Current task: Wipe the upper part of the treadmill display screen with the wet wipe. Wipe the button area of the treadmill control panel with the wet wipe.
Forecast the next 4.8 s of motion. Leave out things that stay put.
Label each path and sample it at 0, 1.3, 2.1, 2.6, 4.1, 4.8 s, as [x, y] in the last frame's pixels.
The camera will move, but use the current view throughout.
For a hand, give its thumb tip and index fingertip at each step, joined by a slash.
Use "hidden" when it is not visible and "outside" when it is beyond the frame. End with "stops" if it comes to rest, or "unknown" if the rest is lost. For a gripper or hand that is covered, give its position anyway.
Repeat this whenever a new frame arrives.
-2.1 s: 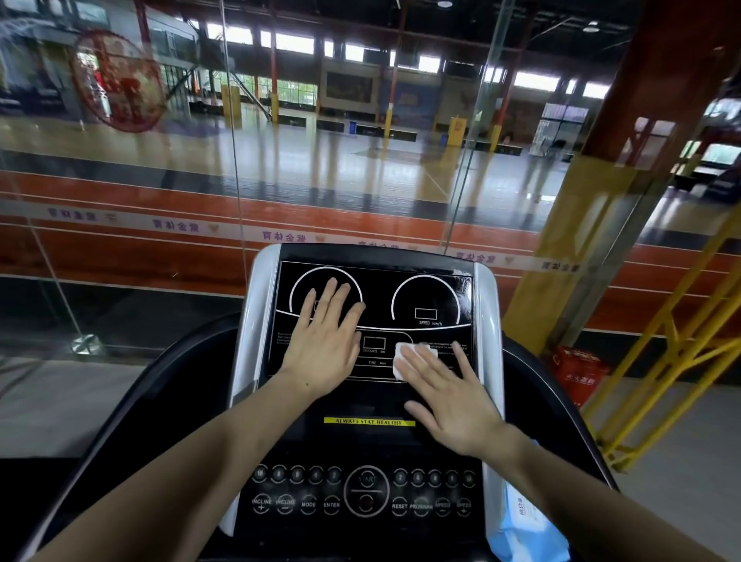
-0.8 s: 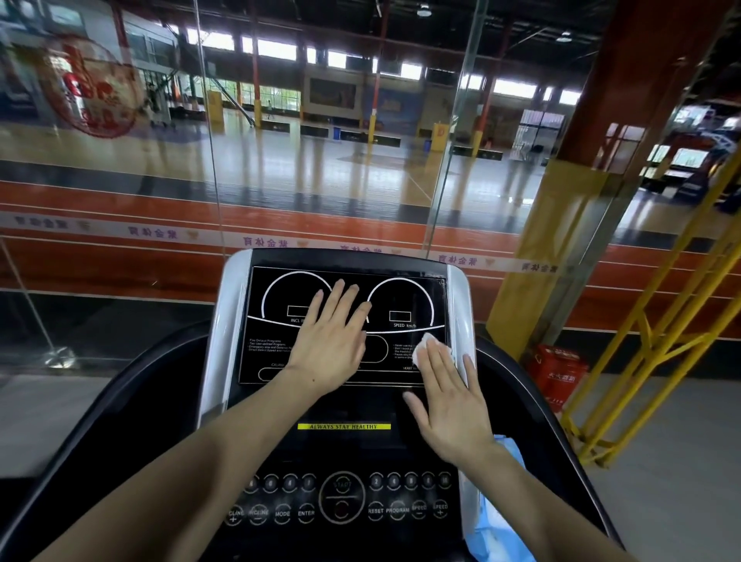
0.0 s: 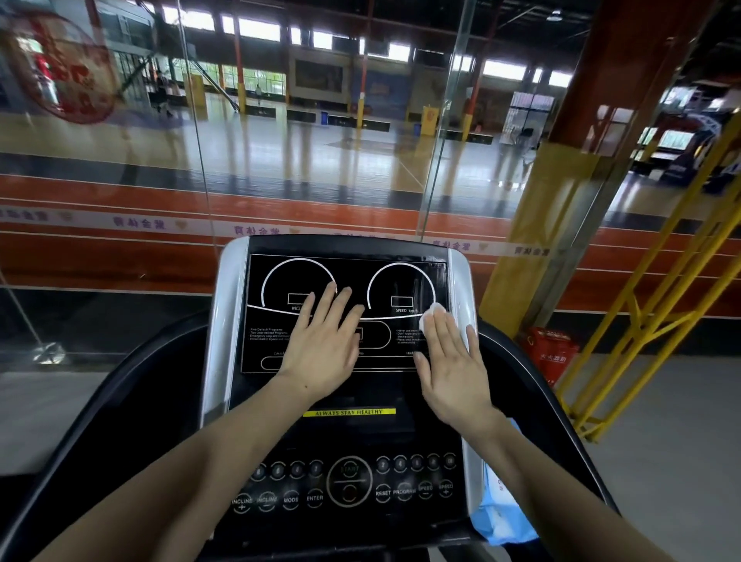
white wet wipe: [433, 320] [273, 380] [342, 447] [351, 449] [327, 458] [320, 439]
left hand: [355, 334]/[355, 305] [203, 395]/[209, 361] [317, 448]/[315, 421] [350, 476]/[346, 467] [340, 487]/[319, 432] [285, 429]/[285, 402]
right hand: [422, 351]/[432, 314] [286, 390]/[274, 388] [361, 437]/[349, 431] [366, 438]/[360, 441] [352, 446]/[346, 460] [373, 448]/[370, 441]

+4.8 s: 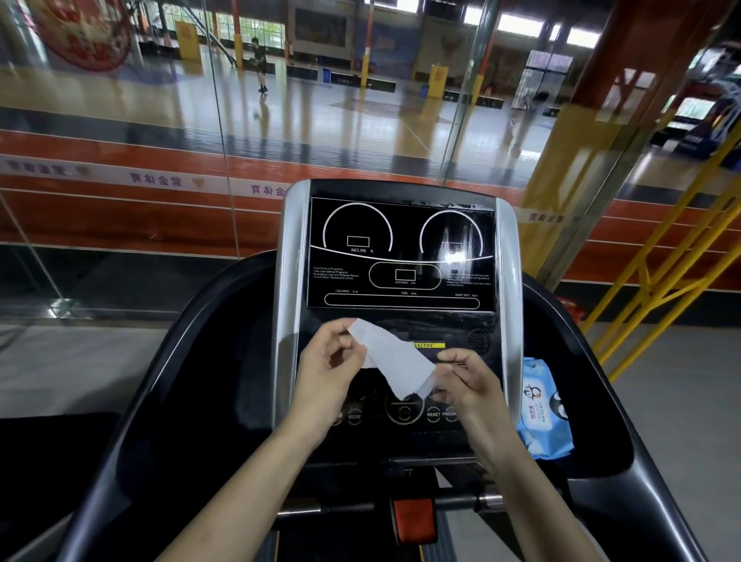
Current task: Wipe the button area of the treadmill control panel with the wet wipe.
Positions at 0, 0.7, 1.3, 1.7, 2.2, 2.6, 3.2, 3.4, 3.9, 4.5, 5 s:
white wet wipe: [394, 358] [405, 377] [476, 410] [502, 414] [486, 380] [489, 422] [477, 397] [468, 401] [454, 414] [433, 422] [413, 407]
left hand: [363, 348]/[364, 324] [388, 338]/[381, 301] [458, 383]/[467, 387] [456, 391]/[464, 379] [443, 405]/[446, 361] [439, 409]/[445, 363] [429, 406]/[431, 359] [427, 409]/[432, 362] [421, 407]/[431, 361] [391, 413]/[391, 366] [370, 417]/[369, 370]
right hand: [439, 367]/[437, 361] [420, 372]/[417, 360] [481, 393]/[480, 384] [507, 404]/[504, 411] [494, 400]/[485, 377] [474, 465]/[485, 421] [466, 439]/[470, 393] [456, 446]/[462, 400] [450, 460]/[448, 411] [433, 466]/[428, 416] [411, 447]/[406, 400]

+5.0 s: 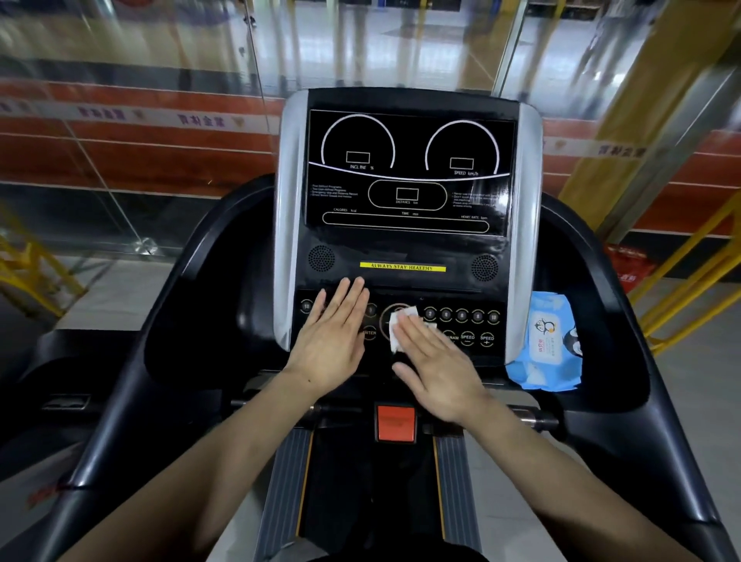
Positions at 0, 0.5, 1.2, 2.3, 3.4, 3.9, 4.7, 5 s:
white wet wipe: [404, 326] [393, 307] [356, 337] [340, 305] [300, 327] [304, 302] [306, 299] [340, 305]
left hand: [360, 331]/[361, 287] [340, 340]/[338, 295] [306, 342]/[301, 299] [287, 339]/[284, 297] [259, 343]/[275, 293] [265, 330]/[270, 281] [268, 331]/[271, 280] [294, 333]/[300, 283]
right hand: [398, 361]/[400, 319] [384, 341]/[390, 300] [346, 383]/[347, 342] [329, 344]/[336, 302] [296, 363]/[303, 322] [292, 336]/[307, 297] [299, 334]/[308, 294] [333, 336]/[342, 298]

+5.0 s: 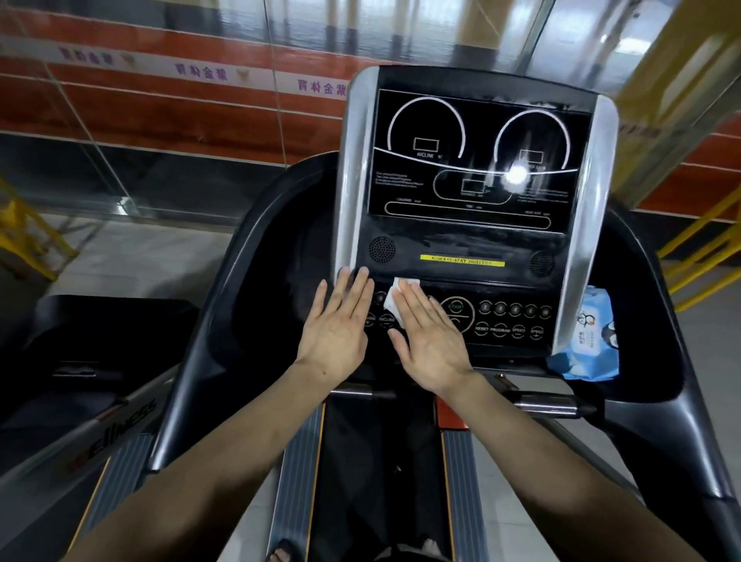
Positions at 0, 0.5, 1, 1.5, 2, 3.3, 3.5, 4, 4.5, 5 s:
white wet wipe: [402, 297] [488, 304] [549, 312] [492, 306] [368, 295] [547, 324] [538, 333] [428, 309] [357, 322] [476, 328]
left hand: [358, 324]/[365, 275] [432, 329]/[439, 280] [482, 336]/[493, 287] [430, 337]/[439, 287] [336, 330]/[342, 280] [499, 332]/[506, 284] [483, 335]/[490, 289] [366, 341]/[366, 293] [322, 354]/[329, 304] [420, 354]/[426, 305]
right hand: [395, 327]/[403, 289] [482, 333]/[488, 296] [536, 342]/[548, 308] [469, 340]/[484, 306] [359, 334]/[364, 295] [540, 358]/[544, 323] [531, 365]/[534, 331] [424, 344]/[424, 308] [366, 356]/[356, 322] [481, 362]/[475, 326]

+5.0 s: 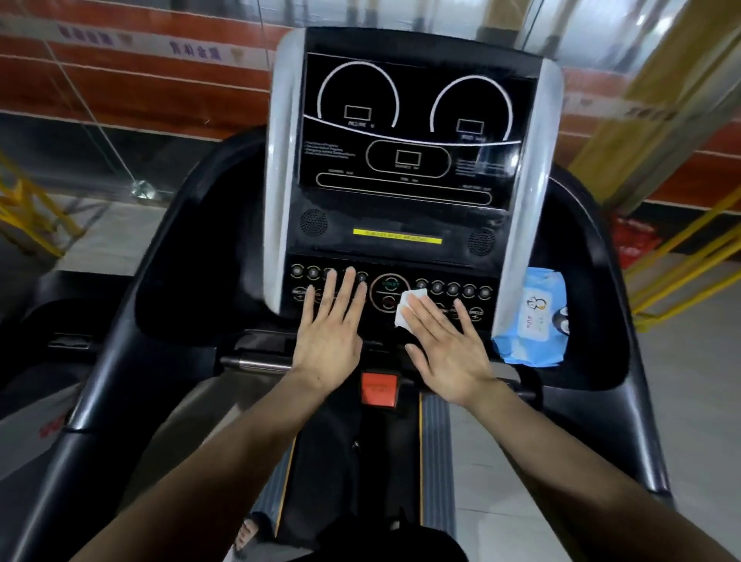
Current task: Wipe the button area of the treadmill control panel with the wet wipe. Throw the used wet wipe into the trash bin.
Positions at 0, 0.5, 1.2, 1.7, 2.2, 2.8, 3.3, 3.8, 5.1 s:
white wet wipe: [411, 307] [489, 319] [405, 314] [342, 303] [298, 300] [273, 339] [93, 485] outside outside
left hand: [350, 330]/[358, 281] [425, 346]/[436, 298] [342, 333]/[342, 288] [269, 337]/[267, 290] [230, 341]/[230, 297] [200, 375]/[200, 332] outside/[3, 538] outside outside
right hand: [413, 341]/[411, 305] [487, 355]/[487, 319] [408, 349]/[401, 315] [345, 337]/[337, 304] [322, 329]/[293, 301] [290, 354]/[271, 345] [126, 474]/[94, 467] outside outside

